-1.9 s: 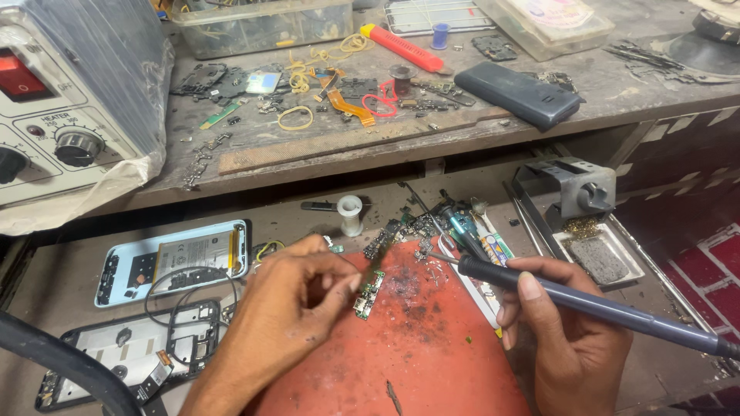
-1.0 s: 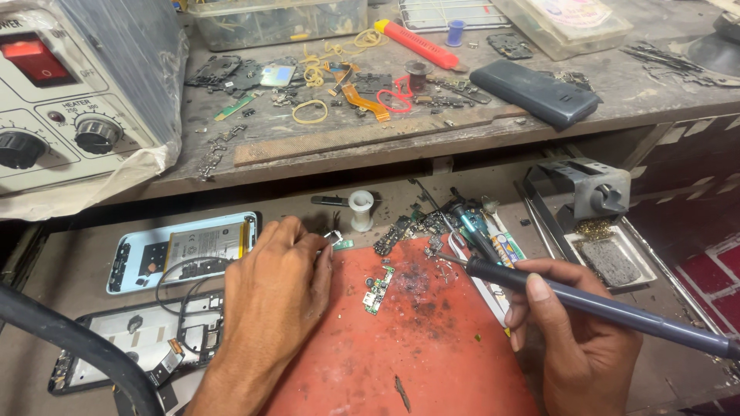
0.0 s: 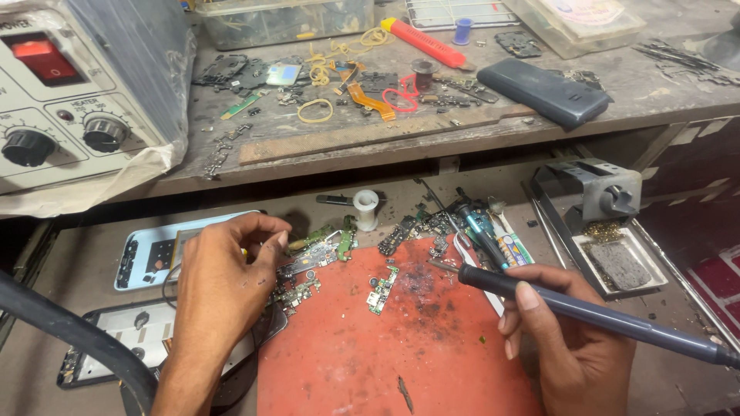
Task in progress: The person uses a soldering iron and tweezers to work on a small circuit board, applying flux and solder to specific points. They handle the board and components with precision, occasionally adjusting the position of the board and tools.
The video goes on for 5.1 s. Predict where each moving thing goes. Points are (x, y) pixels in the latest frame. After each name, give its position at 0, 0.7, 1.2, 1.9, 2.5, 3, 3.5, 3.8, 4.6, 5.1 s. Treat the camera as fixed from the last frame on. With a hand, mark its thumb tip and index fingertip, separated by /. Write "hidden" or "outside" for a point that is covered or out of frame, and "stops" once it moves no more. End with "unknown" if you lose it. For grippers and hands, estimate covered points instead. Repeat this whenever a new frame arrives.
blue-grey soldering iron: (582, 311) (574, 308) (572, 308) stops
circuit board with gold chip: hidden hidden hidden (290, 242) (290, 246) (299, 256) hidden hidden hidden hidden
left hand: (278, 236)/(281, 228) (277, 256)/(289, 240) (287, 271)/(280, 246) (269, 248)/(271, 238) (256, 241)/(273, 232) (269, 250)/(280, 240) (280, 258)/(286, 237) (291, 265)/(292, 262) (297, 273)/(294, 261) (299, 275)/(304, 262)

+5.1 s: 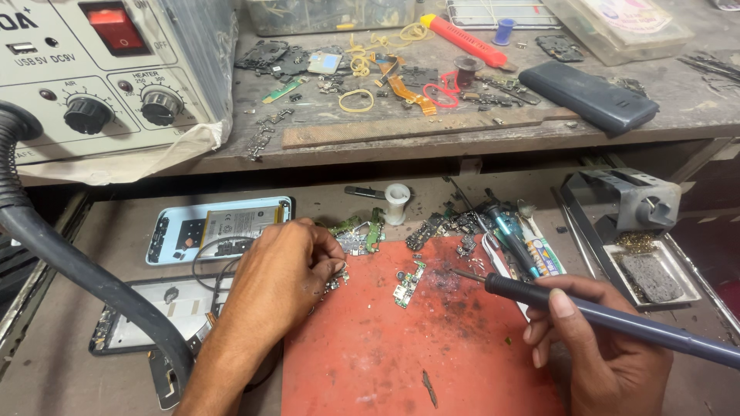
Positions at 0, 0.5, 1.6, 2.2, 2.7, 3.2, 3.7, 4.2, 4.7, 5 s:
blue-grey soldering iron: (602, 315) (602, 316) (599, 317) (601, 317) (615, 319) (613, 319) (611, 315) (601, 314) (602, 311) (621, 310)
narrow dark circuit board: (335, 280) (341, 279) (331, 280) (378, 289) (421, 300) (438, 305) stops
left hand: (330, 263)/(334, 250) (341, 269)/(339, 258) (335, 266)/(322, 256) (394, 276)/(381, 274) (421, 289)/(426, 278) (435, 299)/(441, 286) stops
right hand: (559, 295)/(545, 285) (559, 294)/(544, 284) (557, 297)/(543, 285) (558, 297)/(543, 285) (587, 295)/(563, 294) (572, 297)/(559, 302) (574, 297)/(559, 302) (559, 298)/(548, 300) (563, 295)/(553, 297) (608, 289)/(597, 271)

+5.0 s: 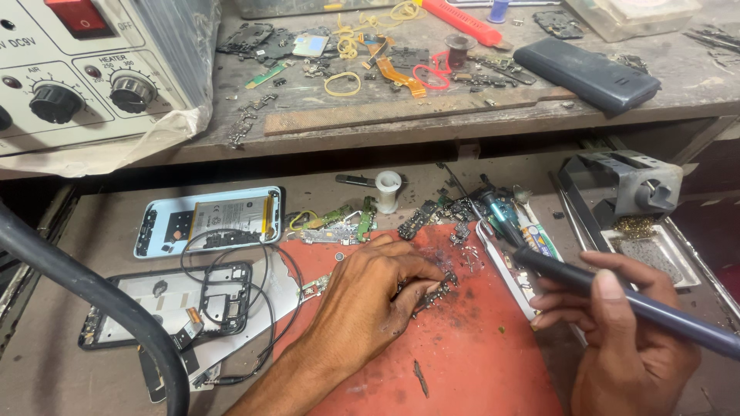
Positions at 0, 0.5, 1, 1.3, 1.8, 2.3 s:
blue-grey soldering iron: (619, 297) (624, 287) (592, 296) (588, 294) (642, 296) (641, 297)
printed flux tube: (540, 240) (536, 249) (543, 255) (542, 255) (570, 255) (539, 266)
left hand: (431, 288)/(435, 275) (415, 252)/(420, 239) (386, 222)/(384, 225) (387, 226)/(383, 228) (406, 245)/(400, 222) (454, 299)/(445, 246)
right hand: (605, 275)/(595, 257) (589, 268)/(584, 247) (553, 293)/(573, 248) (545, 298)/(573, 245) (596, 287)/(637, 242) (591, 306)/(637, 260)

